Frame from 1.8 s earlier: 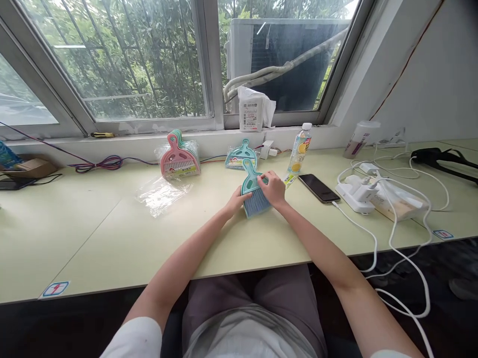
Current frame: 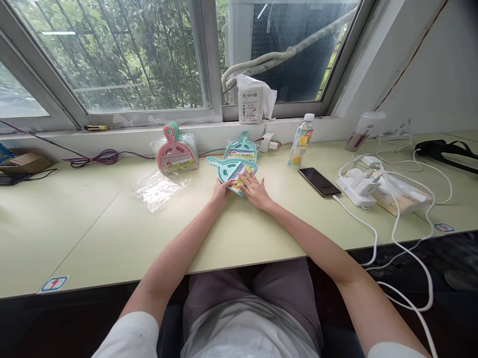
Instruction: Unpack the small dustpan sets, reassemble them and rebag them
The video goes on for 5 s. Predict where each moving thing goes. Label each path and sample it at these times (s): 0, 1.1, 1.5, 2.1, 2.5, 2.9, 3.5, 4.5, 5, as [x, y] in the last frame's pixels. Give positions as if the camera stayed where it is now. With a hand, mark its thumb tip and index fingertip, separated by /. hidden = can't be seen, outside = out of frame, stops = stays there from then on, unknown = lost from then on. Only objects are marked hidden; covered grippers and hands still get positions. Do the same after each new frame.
teal dustpan and brush set: [235, 174] [251, 171] [250, 172] [242, 178] [238, 178] [248, 169] [244, 172] [246, 162] [247, 162]
colorful paper label: [241, 180] [257, 174] [256, 174] [250, 178] [244, 178] [254, 173] [247, 176] [253, 169] [254, 169]
clear plastic bag: [158, 190] [177, 184] [208, 178] [203, 171] [210, 156] [195, 157] [224, 160] [231, 149] [230, 154]
left hand: [234, 183]/[229, 175] [198, 185]/[203, 184] [227, 184]/[228, 184] [204, 183]/[211, 173] [213, 181]/[218, 166] [201, 181]/[204, 165] [227, 183]/[238, 172] [232, 169]/[240, 169] [225, 168]/[214, 163]
right hand: [239, 184]/[238, 172] [257, 178]/[261, 173] [258, 178]/[261, 173] [253, 182]/[254, 175] [246, 182]/[249, 175] [254, 176]/[258, 170] [247, 180]/[250, 174] [251, 175]/[253, 173] [251, 176]/[253, 173]

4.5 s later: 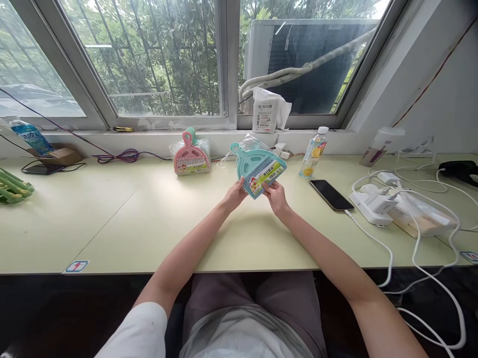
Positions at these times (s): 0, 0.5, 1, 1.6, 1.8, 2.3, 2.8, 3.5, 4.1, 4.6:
teal dustpan and brush set: [258, 169] [259, 169] [251, 178] [251, 179] [252, 179] [247, 185] [247, 184] [251, 181] [261, 170] [257, 168]
colorful paper label: [265, 176] [266, 176] [257, 184] [259, 184] [260, 182] [255, 187] [256, 185] [258, 184] [267, 177] [263, 177]
clear plastic bag: [246, 156] [244, 160] [239, 174] [241, 175] [243, 176] [238, 183] [239, 182] [243, 179] [258, 169] [257, 170]
left hand: [245, 175]/[251, 175] [237, 173]/[228, 168] [245, 185]/[247, 186] [251, 188]/[255, 183] [255, 188]/[262, 179] [252, 191]/[257, 174] [253, 190]/[258, 173] [251, 188]/[251, 170] [264, 189]/[262, 185] [257, 185]/[256, 180]
right hand: [262, 182]/[264, 180] [262, 183]/[264, 180] [253, 187]/[256, 185] [254, 188]/[257, 186] [254, 188]/[257, 186] [250, 192]/[252, 188] [251, 192]/[253, 187] [255, 188]/[257, 185] [264, 181]/[267, 179] [263, 182]/[263, 179]

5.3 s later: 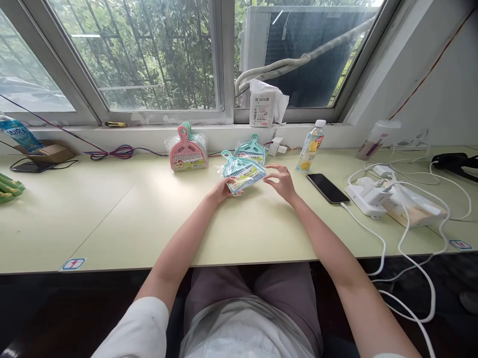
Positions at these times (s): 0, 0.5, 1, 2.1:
teal dustpan and brush set: [243, 172] [251, 179] [252, 169] [248, 153]
colorful paper label: [246, 179] [252, 186] [251, 179] [246, 160]
clear plastic bag: [243, 174] [251, 180] [252, 169] [248, 153]
left hand: [236, 181]/[239, 179] [244, 184]/[248, 184] [237, 179]/[237, 178] [229, 181]/[230, 178]
right hand: [265, 180]/[263, 177] [262, 182]/[266, 172] [261, 181]/[272, 176] [256, 162]/[267, 155]

